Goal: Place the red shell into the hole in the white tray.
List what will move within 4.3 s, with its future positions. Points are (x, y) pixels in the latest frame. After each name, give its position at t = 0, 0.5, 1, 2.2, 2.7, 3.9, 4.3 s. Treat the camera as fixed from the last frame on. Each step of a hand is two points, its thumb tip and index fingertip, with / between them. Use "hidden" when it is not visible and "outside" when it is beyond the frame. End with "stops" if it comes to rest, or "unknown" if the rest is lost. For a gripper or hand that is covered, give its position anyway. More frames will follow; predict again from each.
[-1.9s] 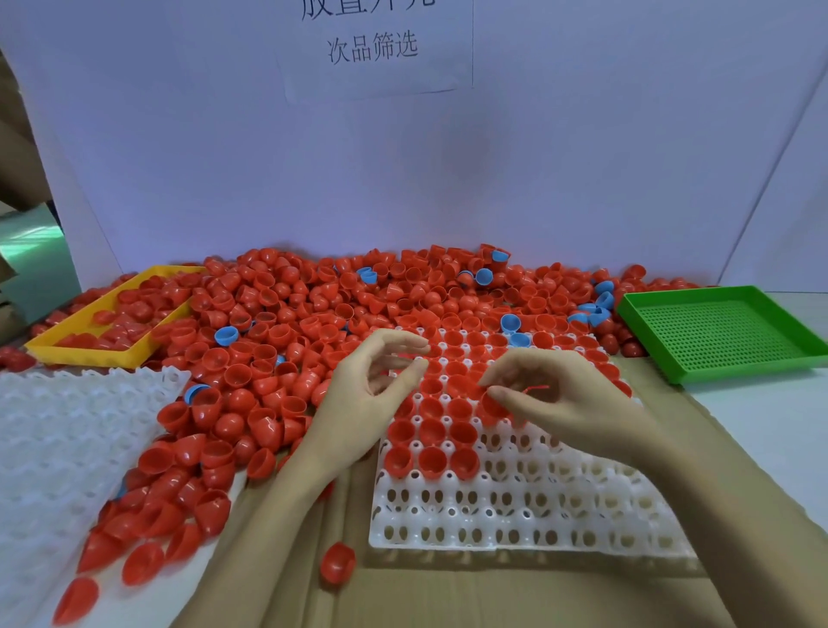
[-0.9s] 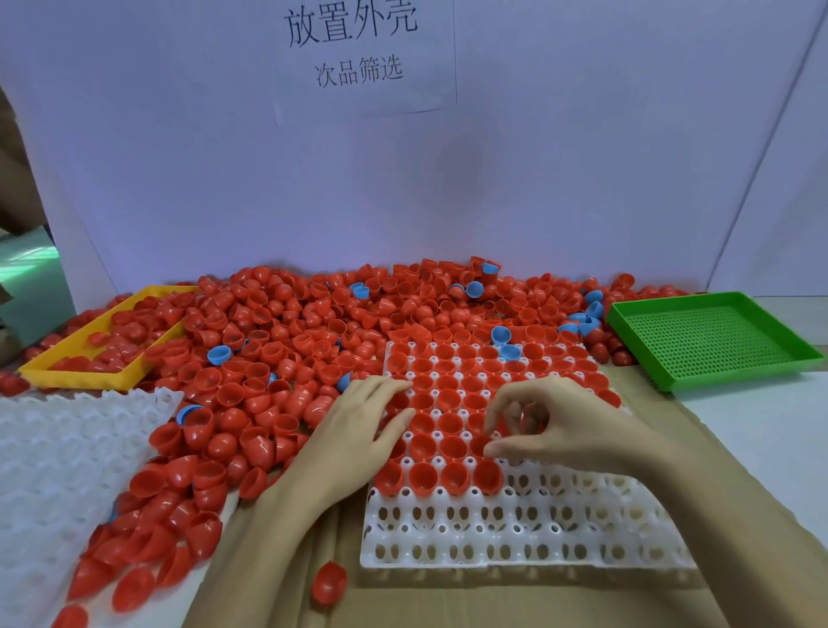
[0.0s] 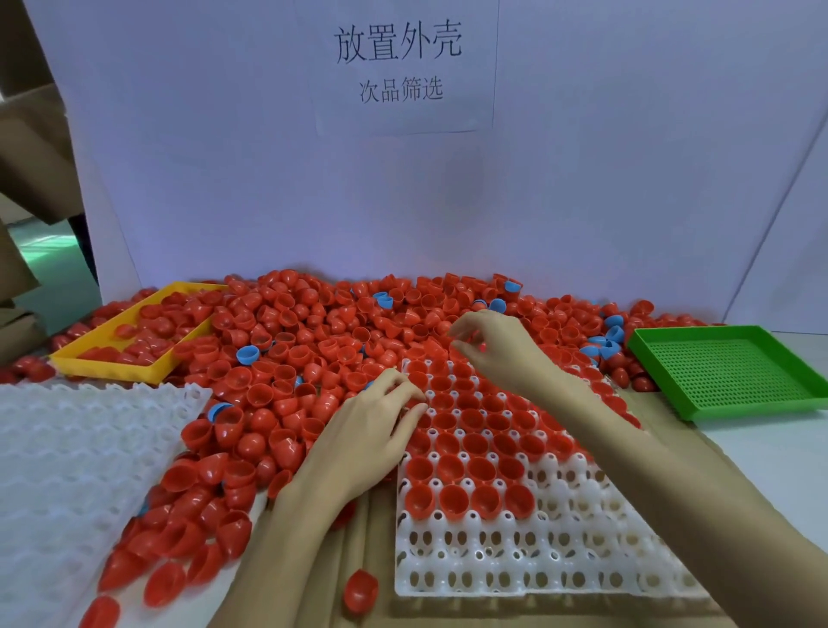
red plastic shell: hidden (434, 327) (451, 397) (471, 395) (474, 399) (495, 406) (476, 418)
left hand: (423, 404)/(426, 399) (423, 404)/(424, 401) (445, 405)/(439, 357) (472, 410)/(469, 376) (465, 394)/(479, 359) (502, 432)/(495, 388) (468, 402)/(472, 388)
right hand: (457, 339)/(451, 332) (443, 326)/(443, 329) (474, 422)/(466, 394) (501, 410)/(498, 360) (477, 426)/(480, 373) (499, 402)/(496, 403) (492, 418)/(475, 400)

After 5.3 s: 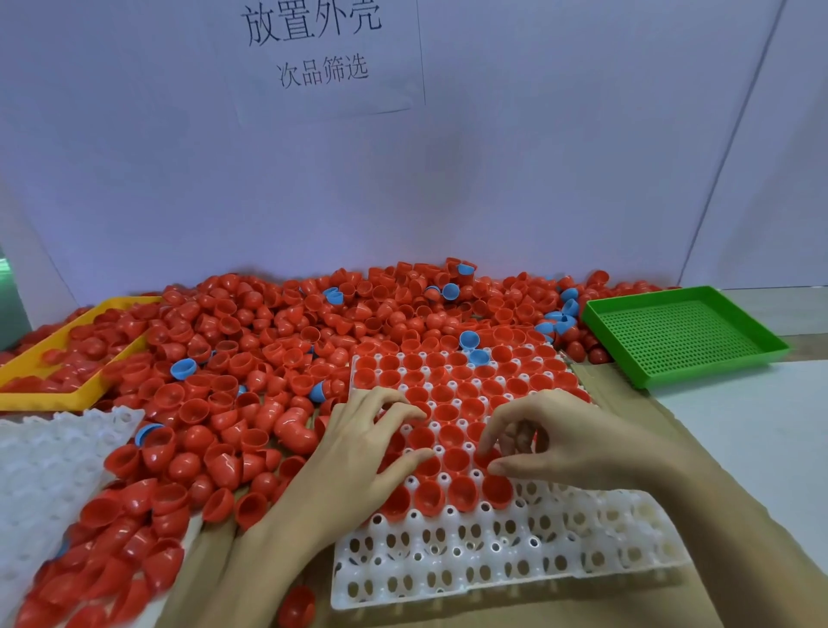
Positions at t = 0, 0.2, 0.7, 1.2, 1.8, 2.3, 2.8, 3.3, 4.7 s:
red plastic shell: (520, 453) (521, 460) (492, 475) stops
red plastic shell: hidden hidden hidden hidden (426, 312) (423, 411) (418, 411) (412, 417) (523, 475)
left hand: (432, 449)/(427, 417) (428, 442)/(428, 419) (378, 395)/(382, 406) (373, 396)/(375, 406) (369, 399)/(370, 401) (424, 426)/(426, 391) (438, 437)/(420, 409) (434, 438)/(414, 419) (412, 423)/(408, 412)
right hand: (489, 467)/(482, 457) (480, 468)/(481, 464) (460, 354)/(450, 346) (436, 318)/(394, 312) (438, 318)/(427, 296) (453, 387)/(424, 403) (450, 404)/(444, 379) (424, 435)/(430, 404) (518, 459)/(512, 444)

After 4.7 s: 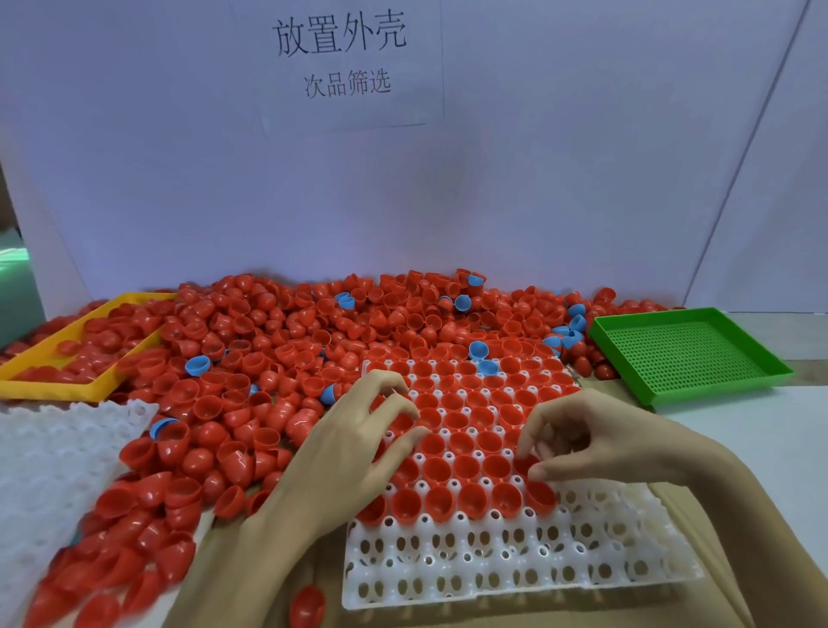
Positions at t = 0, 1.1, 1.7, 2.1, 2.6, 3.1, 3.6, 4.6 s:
red plastic shell: hidden (449, 324) (401, 395) (425, 425) (400, 386) (393, 403) (416, 406) (420, 400)
left hand: (423, 428)/(418, 417) (386, 412)/(378, 409) (408, 418)/(402, 360) (441, 449)/(426, 421) (398, 399)/(392, 389) (409, 419)/(396, 389) (414, 417)/(421, 387) (428, 408)/(429, 405)
right hand: (526, 468)/(519, 453) (455, 332)/(452, 318) (427, 388)/(412, 384) (450, 419)/(434, 405) (466, 392)/(452, 415) (451, 392)/(447, 341) (445, 408)/(433, 384) (435, 418)/(430, 403)

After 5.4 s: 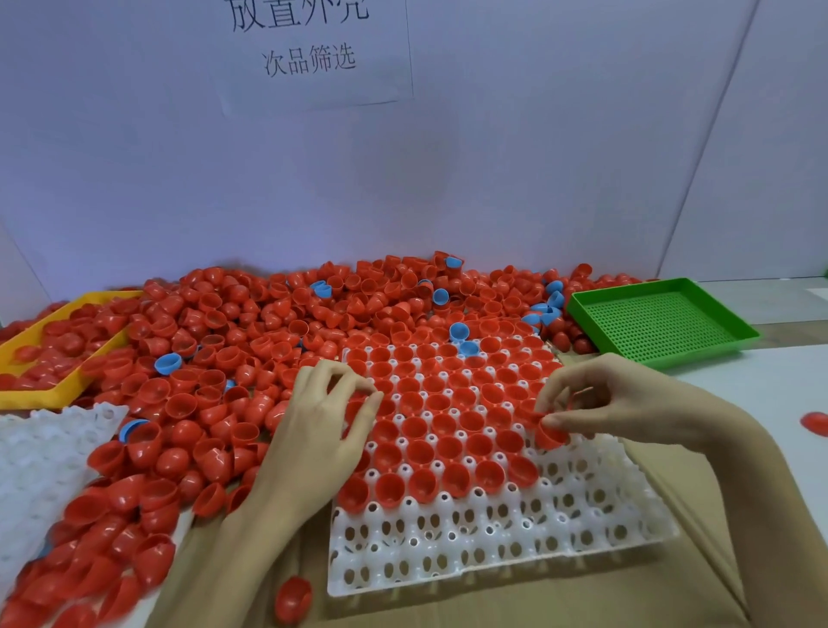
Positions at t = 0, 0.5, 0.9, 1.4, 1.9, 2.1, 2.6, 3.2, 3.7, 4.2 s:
red plastic shell: (542, 426) (551, 454) stops
red plastic shell: hidden hidden hidden (406, 318) (399, 368) (402, 400) (412, 400) (412, 399) (418, 398) (490, 396)
left hand: (377, 399)/(377, 395) (382, 404)/(382, 402) (374, 399)/(373, 397) (362, 394)/(360, 396) (387, 399)/(372, 362) (416, 414)/(402, 383) (418, 417)/(410, 384) (398, 392)/(410, 387) (416, 404)/(414, 378) (391, 397)/(400, 391)
right hand: (542, 421)/(536, 414) (536, 446)/(535, 439) (468, 350)/(462, 348) (415, 316)/(414, 314) (425, 368)/(413, 361) (426, 409)/(421, 409) (432, 416)/(420, 379) (429, 410)/(428, 398) (433, 394)/(413, 389) (494, 400)/(485, 394)

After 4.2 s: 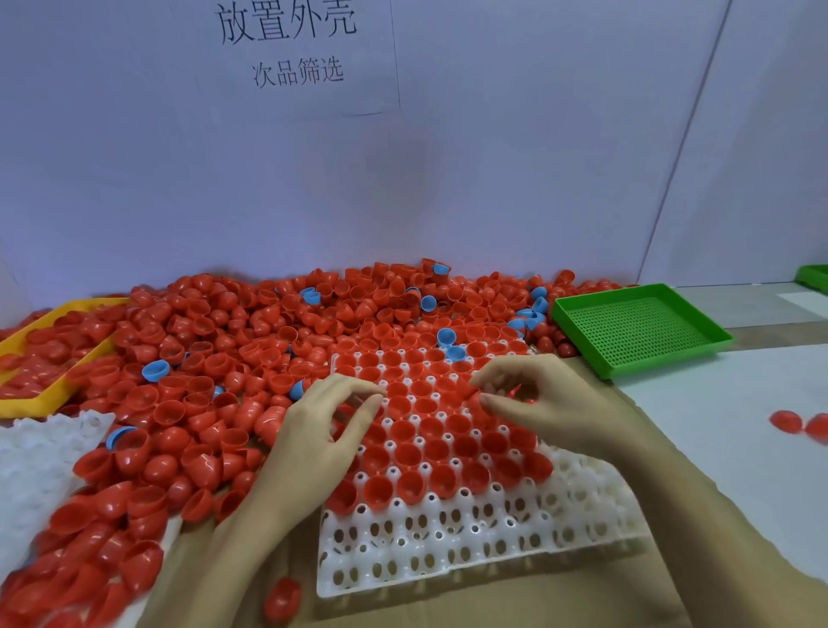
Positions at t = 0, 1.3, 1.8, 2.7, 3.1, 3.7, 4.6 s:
red plastic shell: (475, 399) (560, 449) stops
blue plastic shell: hidden hidden hidden (380, 389) (382, 407) (370, 396) (393, 382)
left hand: (379, 400)/(388, 395) (352, 398)/(357, 401) (360, 403)/(364, 404) (393, 394)/(365, 352) (394, 409)/(378, 373) (379, 396)/(371, 372) (388, 395)/(374, 367)
right hand: (479, 402)/(470, 396) (479, 353)/(474, 345) (430, 309)/(398, 289) (388, 375)/(375, 350) (409, 387)/(407, 346) (432, 356)/(442, 296) (408, 401)/(399, 364)

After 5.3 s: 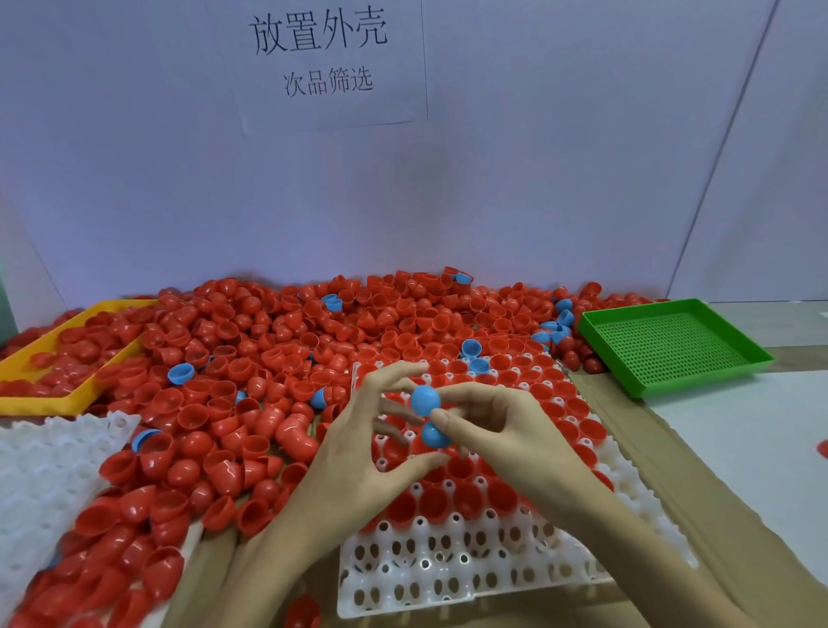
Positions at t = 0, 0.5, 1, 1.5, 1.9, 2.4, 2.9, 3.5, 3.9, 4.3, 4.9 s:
blue plastic shell: (431, 416) (407, 400) (437, 404) (586, 397) (626, 471) stops
red plastic shell: hidden hidden hidden hidden hidden hidden hidden (459, 325) (435, 410) stops
left hand: (449, 453)/(423, 366) (387, 374)/(426, 396) (399, 383)/(428, 396) (351, 370)/(383, 396) (354, 372)/(387, 403) (351, 370)/(382, 403) (365, 391)/(369, 423) (372, 396)/(373, 407) (436, 431)/(419, 392) (434, 429)/(416, 421) (416, 405)/(440, 406)
right hand: (435, 414)/(425, 398) (453, 394)/(437, 385) (456, 409)/(440, 395) (592, 397)/(577, 391) (639, 457)/(613, 455) (599, 430)/(600, 432) (460, 329)/(447, 301) (455, 336)/(455, 301) (445, 430)/(444, 392) (446, 435)/(447, 395) (444, 427)/(438, 390)

